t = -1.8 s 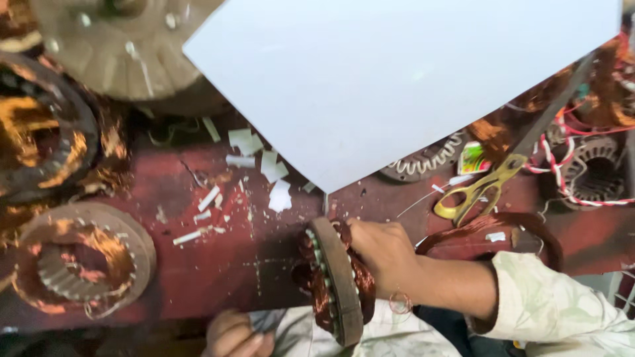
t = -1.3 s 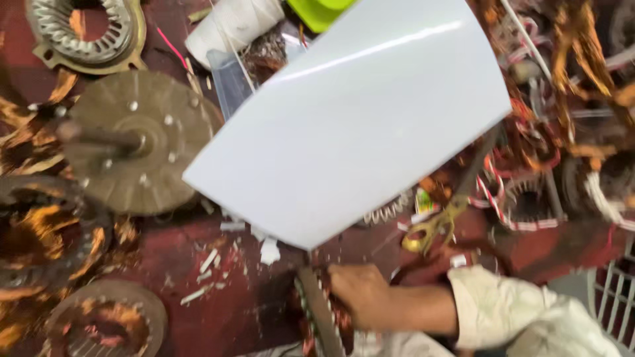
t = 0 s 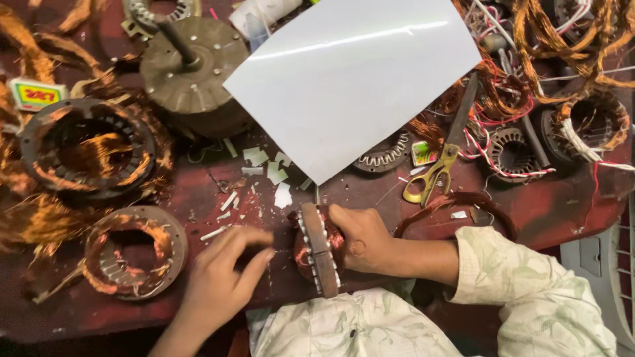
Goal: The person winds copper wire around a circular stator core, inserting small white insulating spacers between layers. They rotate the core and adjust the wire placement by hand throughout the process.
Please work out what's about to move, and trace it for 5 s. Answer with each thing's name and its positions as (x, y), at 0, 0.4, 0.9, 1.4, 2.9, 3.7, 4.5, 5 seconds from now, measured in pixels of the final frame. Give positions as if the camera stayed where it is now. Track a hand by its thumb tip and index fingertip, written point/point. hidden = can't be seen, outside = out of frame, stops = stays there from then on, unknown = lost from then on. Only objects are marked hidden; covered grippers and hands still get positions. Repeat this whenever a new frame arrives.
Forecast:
stator core with copper windings: (319, 249) (316, 251) (302, 251) (286, 253) (296, 235) (293, 224) (306, 234) (294, 231)
left hand: (268, 253)/(264, 238) (310, 234)/(318, 192) (303, 242)/(311, 199) (308, 244)/(308, 204) (301, 216)/(311, 181) (311, 224)/(296, 170) (320, 226)/(311, 179) (317, 230)/(306, 180)
right hand: (321, 244)/(332, 223) (326, 244)/(335, 225) (324, 229)/(329, 222) (321, 236)/(325, 224) (317, 217)/(317, 199) (332, 237)/(316, 214) (336, 235)/(325, 226) (330, 233)/(328, 215)

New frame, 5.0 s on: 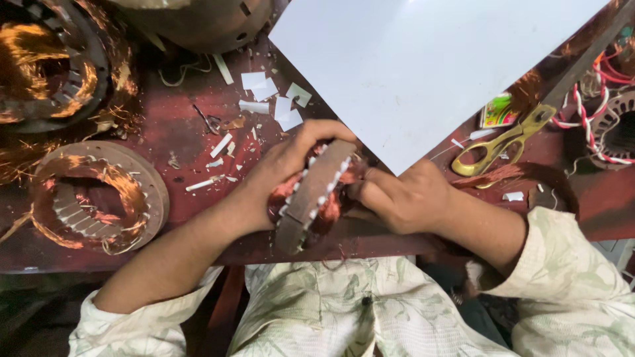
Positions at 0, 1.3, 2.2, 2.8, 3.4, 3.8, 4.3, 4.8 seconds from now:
stator core with copper windings: (314, 196) (330, 205) (331, 196) (334, 209) (336, 192) (329, 196) stops
left hand: (346, 203)/(344, 132) (343, 194)/(355, 132) (330, 181)/(351, 126) (337, 199)/(354, 151) (327, 184)/(356, 128) (330, 181)/(354, 126) (310, 178)/(358, 130) (307, 180)/(355, 129)
right hand: (357, 201)/(360, 180) (357, 190)/(370, 169) (351, 176)/(358, 166) (354, 200)/(362, 185) (356, 170)/(360, 161) (356, 170)/(364, 158) (356, 166)/(364, 154) (352, 167)/(365, 156)

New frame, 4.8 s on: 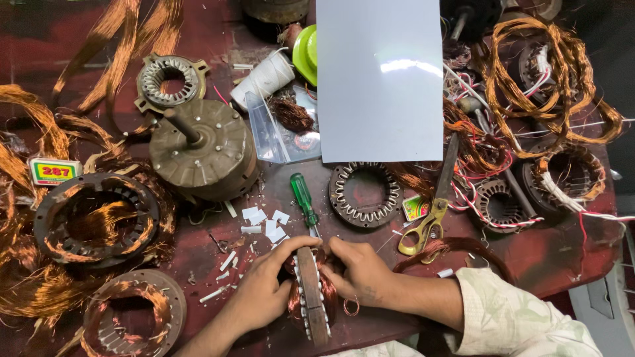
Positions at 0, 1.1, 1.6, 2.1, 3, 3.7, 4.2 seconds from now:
stator core with copper windings: (312, 296) (311, 297) (313, 294) (310, 293) (307, 289) (295, 291) (295, 293)
left hand: (291, 284)/(314, 241) (299, 279)/(310, 240) (297, 280)/(311, 239) (304, 283)/(308, 238) (301, 281)/(306, 232) (307, 291)/(307, 237) (307, 287)/(311, 236)
right hand: (323, 269)/(329, 259) (321, 269)/(329, 260) (324, 266)/(327, 256) (327, 271)/(330, 258) (323, 275)/(327, 260) (332, 304)/(317, 277) (330, 281)/(328, 263)

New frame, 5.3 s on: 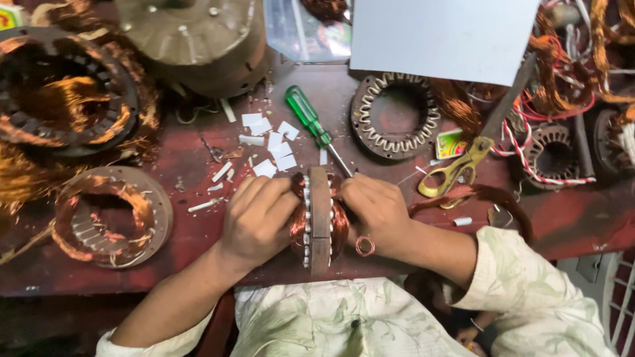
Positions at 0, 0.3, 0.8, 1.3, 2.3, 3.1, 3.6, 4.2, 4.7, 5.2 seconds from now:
stator core with copper windings: (319, 221) (318, 224) (311, 210) (309, 209) (316, 201) (315, 203) stops
left hand: (299, 209)/(293, 198) (285, 214)/(289, 209) (296, 213)/(292, 197) (301, 202)/(286, 192) (296, 199)/(292, 176) (298, 202)/(299, 180) (300, 203)/(300, 183) (298, 199)/(295, 182) (291, 204)/(298, 163) (287, 198)/(295, 170)
right hand: (337, 219)/(339, 198) (337, 222)/(343, 207) (345, 205)/(342, 191) (339, 205)/(340, 186) (341, 198)/(341, 180) (329, 211)/(337, 204) (322, 218)/(322, 204) (335, 205)/(344, 189) (332, 208)/(338, 193) (333, 202)/(338, 188)

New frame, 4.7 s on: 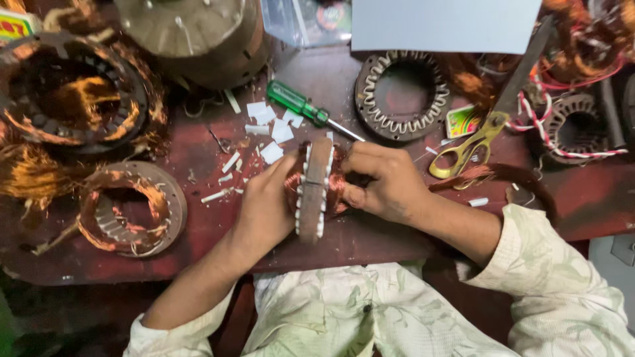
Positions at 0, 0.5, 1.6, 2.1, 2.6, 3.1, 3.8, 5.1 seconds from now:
left hand: (299, 190)/(303, 149) (295, 184)/(301, 157) (307, 189)/(311, 169) (306, 188)/(309, 163) (310, 191)/(303, 157) (303, 188)/(304, 161) (309, 186)/(315, 158) (310, 193)/(303, 162)
right hand: (338, 191)/(343, 177) (339, 186)/(343, 171) (346, 199)/(353, 180) (348, 190)/(359, 178) (338, 191)/(342, 176) (338, 190)/(344, 170) (329, 196)/(346, 181) (341, 195)/(354, 177)

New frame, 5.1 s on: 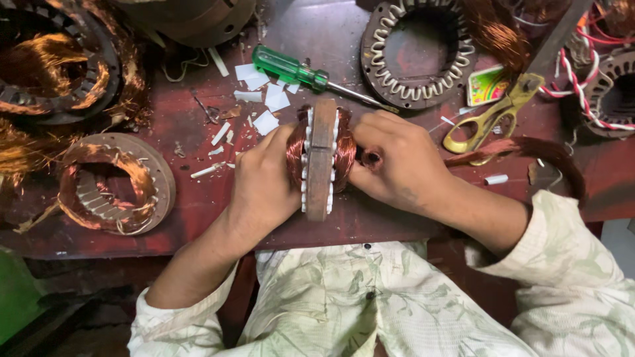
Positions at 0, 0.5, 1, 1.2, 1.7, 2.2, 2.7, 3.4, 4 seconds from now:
left hand: (311, 163)/(303, 127) (303, 158)/(305, 129) (304, 160)/(299, 135) (304, 159)/(300, 135) (302, 157)/(295, 129) (296, 155)/(300, 127) (313, 155)/(310, 130) (306, 159)/(306, 139) (305, 161)/(302, 132)
right hand: (346, 165)/(361, 146) (345, 160)/(355, 140) (340, 159)/(351, 138) (349, 166)/(354, 146) (347, 151)/(358, 132) (351, 161)/(360, 145) (333, 163)/(350, 151) (341, 160)/(339, 142) (345, 153)/(353, 134)

